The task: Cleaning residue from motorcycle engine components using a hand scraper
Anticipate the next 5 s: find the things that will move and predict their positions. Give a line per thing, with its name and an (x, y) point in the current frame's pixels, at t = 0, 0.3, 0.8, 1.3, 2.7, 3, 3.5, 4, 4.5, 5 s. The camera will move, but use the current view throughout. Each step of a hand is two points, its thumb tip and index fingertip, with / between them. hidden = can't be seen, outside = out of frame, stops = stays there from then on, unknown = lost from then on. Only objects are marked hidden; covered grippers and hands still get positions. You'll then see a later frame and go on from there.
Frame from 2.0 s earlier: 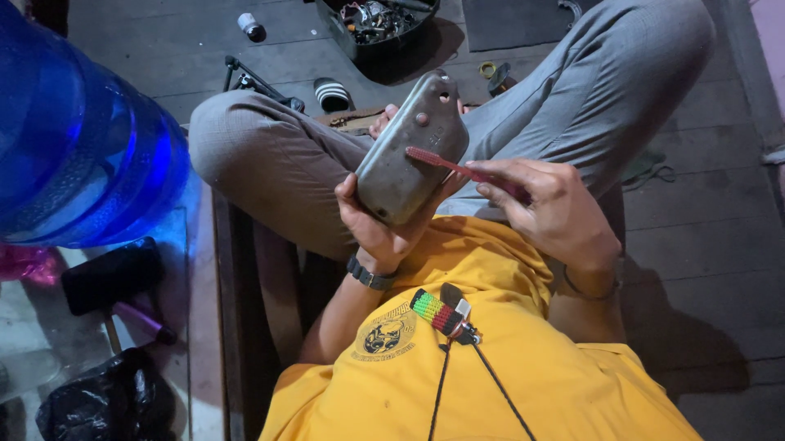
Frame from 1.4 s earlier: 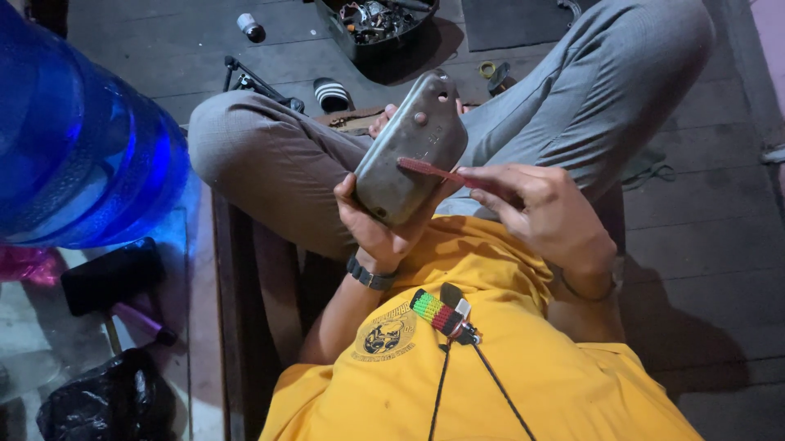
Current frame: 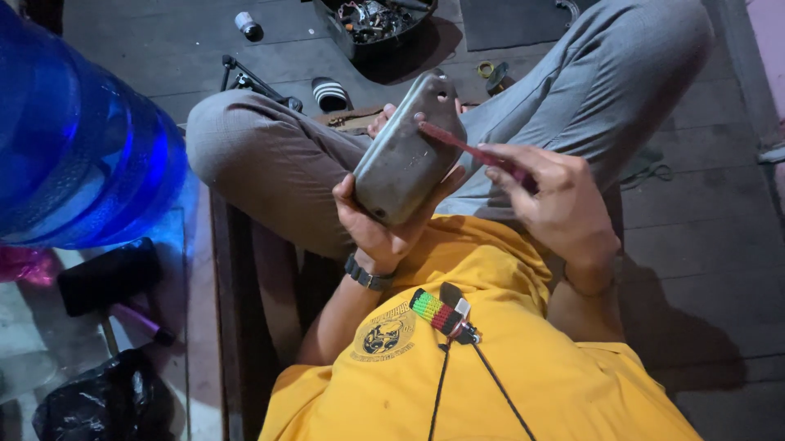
red toothbrush: (478, 154) (472, 159) (477, 152) (469, 160) (471, 161) (456, 181) (455, 184) (447, 195) (444, 196) (441, 193)
left hand: (352, 178)/(384, 114) (350, 178)/(379, 115) (350, 175)/(382, 114) (350, 177)/(383, 111) (350, 176)/(380, 114) (354, 178)/(382, 117) (350, 176)/(384, 113) (351, 177)/(387, 123) (352, 176)/(398, 130) (352, 177)/(398, 137)
right hand: (487, 176)/(481, 145) (482, 182)/(473, 151) (491, 173)/(482, 144) (478, 180)/(472, 154) (478, 180)/(473, 154) (465, 202)/(451, 173) (468, 203)/(453, 177) (461, 218)/(444, 186) (461, 217)/(440, 186) (456, 215)/(456, 185)

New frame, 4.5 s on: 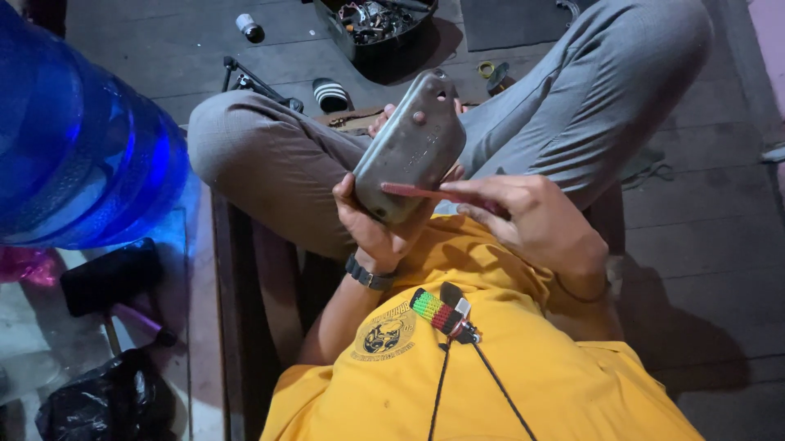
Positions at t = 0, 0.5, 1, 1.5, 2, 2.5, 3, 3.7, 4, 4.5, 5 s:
red toothbrush: (445, 196) (442, 192) (440, 195) (460, 169) (447, 180) (464, 160) (469, 161) (453, 178) (471, 153) stops
left hand: (353, 176)/(399, 130) (354, 177)/(399, 137) (348, 176)/(376, 121) (350, 175)/(385, 112) (351, 175)/(380, 114) (350, 176)/(381, 112) (351, 174)/(378, 116) stops
right hand: (462, 217)/(441, 186) (457, 215)/(457, 185) (457, 218)/(462, 197) (471, 191)/(493, 180) (459, 202)/(480, 193) (474, 182)/(500, 175) (479, 185)/(505, 177) (465, 200)/(488, 190) (483, 177)/(506, 171) (482, 174)/(505, 172) (485, 170)/(509, 166)

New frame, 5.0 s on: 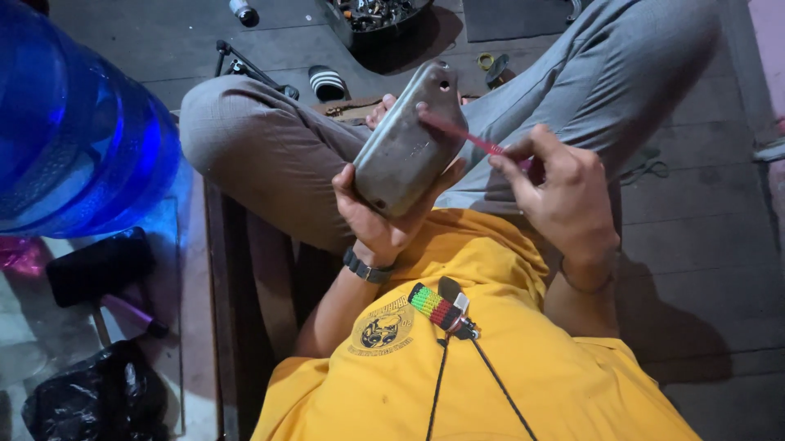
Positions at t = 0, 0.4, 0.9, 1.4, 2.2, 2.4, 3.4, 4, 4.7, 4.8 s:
red toothbrush: (476, 141) (455, 169) (462, 165) (462, 166) (472, 148) (442, 181) (434, 182) (439, 174) (458, 152) (450, 160)
left hand: (351, 168)/(382, 109) (349, 165)/(379, 109) (354, 167)/(384, 104) (352, 165)/(384, 104) (352, 168)/(386, 102) (352, 165)/(385, 104) (354, 166)/(401, 137) (348, 155)/(402, 129) (340, 154)/(397, 106) (340, 156)/(395, 105)
right hand: (490, 164)/(515, 161) (469, 191)/(492, 183) (477, 182)/(500, 176) (480, 183)/(489, 172) (487, 170)/(499, 158) (461, 195)/(472, 184) (446, 194)/(454, 188) (453, 187)/(461, 178) (471, 167)/(482, 166) (462, 174)/(471, 169)

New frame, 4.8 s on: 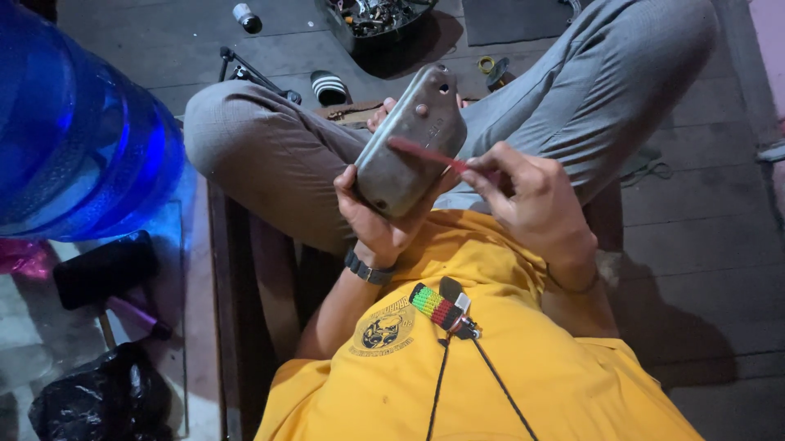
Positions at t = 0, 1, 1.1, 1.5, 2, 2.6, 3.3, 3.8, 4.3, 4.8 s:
red toothbrush: (449, 162) (467, 148) (452, 165) (460, 153) (455, 157) (444, 175) (464, 153) (465, 148) (467, 143) (460, 150)
left hand: (341, 159)/(394, 108) (357, 168)/(381, 113) (357, 168)/(383, 112) (356, 167)/(381, 107) (340, 157)/(399, 109) (340, 158)/(397, 108) (357, 166)/(383, 106) (356, 168)/(385, 107) (356, 168)/(385, 110) (356, 165)/(379, 112)
right hand: (461, 176)/(469, 171) (480, 169)/(496, 166) (466, 183)/(480, 178) (472, 173)/(492, 169) (467, 172)/(475, 168) (457, 187)/(467, 179) (476, 172)/(495, 167) (475, 168)/(496, 164) (480, 160)/(498, 160) (472, 172)/(487, 165)

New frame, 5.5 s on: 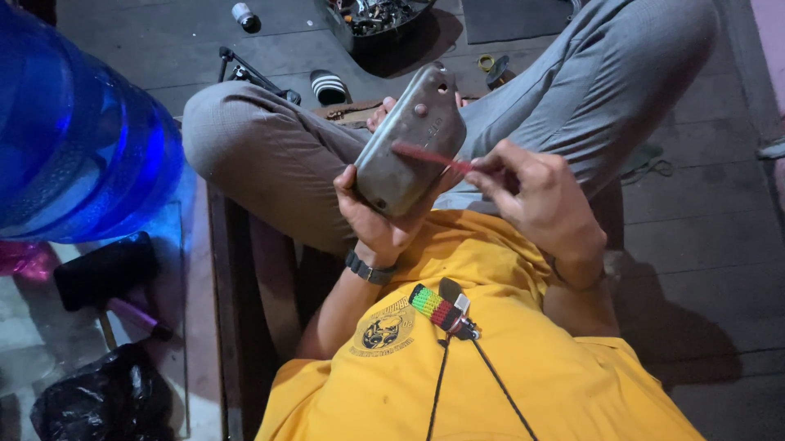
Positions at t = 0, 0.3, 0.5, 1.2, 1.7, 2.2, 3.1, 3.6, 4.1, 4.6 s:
red toothbrush: (453, 163) (457, 156) (456, 161) (451, 168) (451, 169) (448, 173) (460, 153) (459, 150) (462, 149) (458, 155)
left hand: (356, 167)/(381, 114) (356, 168)/(384, 104) (356, 168)/(387, 117) (354, 166)/(379, 111) (354, 166)/(383, 107) (356, 168)/(384, 106) (355, 167)/(379, 110) (355, 166)/(381, 107) (338, 159)/(398, 109) (338, 163)/(396, 108)
right hand: (467, 184)/(482, 177) (472, 176)/(487, 169) (470, 180)/(485, 173) (465, 186)/(479, 178) (464, 188)/(476, 180) (459, 190)/(476, 181) (469, 173)/(483, 167) (470, 171)/(480, 155) (469, 167)/(478, 158) (470, 172)/(474, 161)

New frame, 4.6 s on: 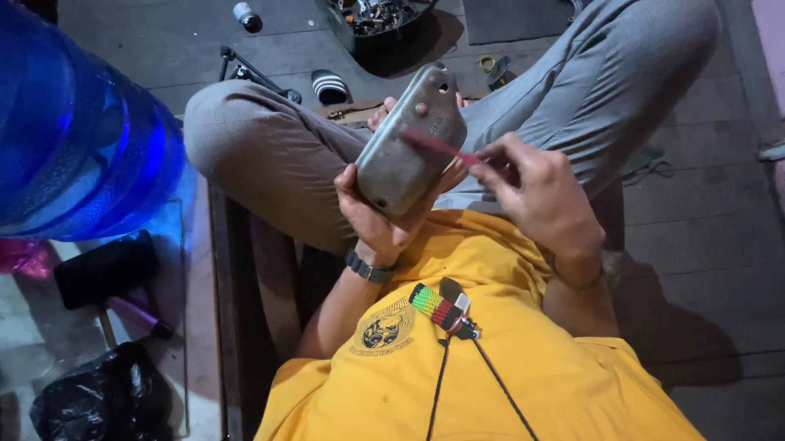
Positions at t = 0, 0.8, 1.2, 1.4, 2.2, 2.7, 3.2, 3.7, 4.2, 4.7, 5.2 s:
red toothbrush: (459, 154) (454, 160) (463, 150) (449, 163) (463, 146) (457, 154) (459, 151) (459, 153) (450, 162) stops
left hand: (339, 162)/(398, 107) (356, 168)/(381, 109) (341, 159)/(401, 108) (341, 159)/(392, 108) (338, 162)/(400, 109) (339, 160)/(403, 108) (355, 167)/(379, 111) (355, 166)/(382, 106) (354, 165)/(379, 108) (356, 166)/(381, 109) (341, 154)/(397, 116)
right hand: (471, 171)/(475, 161) (466, 182)/(478, 170) (471, 170)/(479, 159) (461, 179)/(465, 162) (472, 163)/(476, 153) (468, 171)/(470, 154) (469, 174)/(480, 165) (470, 175)/(481, 165) (462, 184)/(471, 172) (463, 183)/(470, 173) (457, 181)/(463, 167)

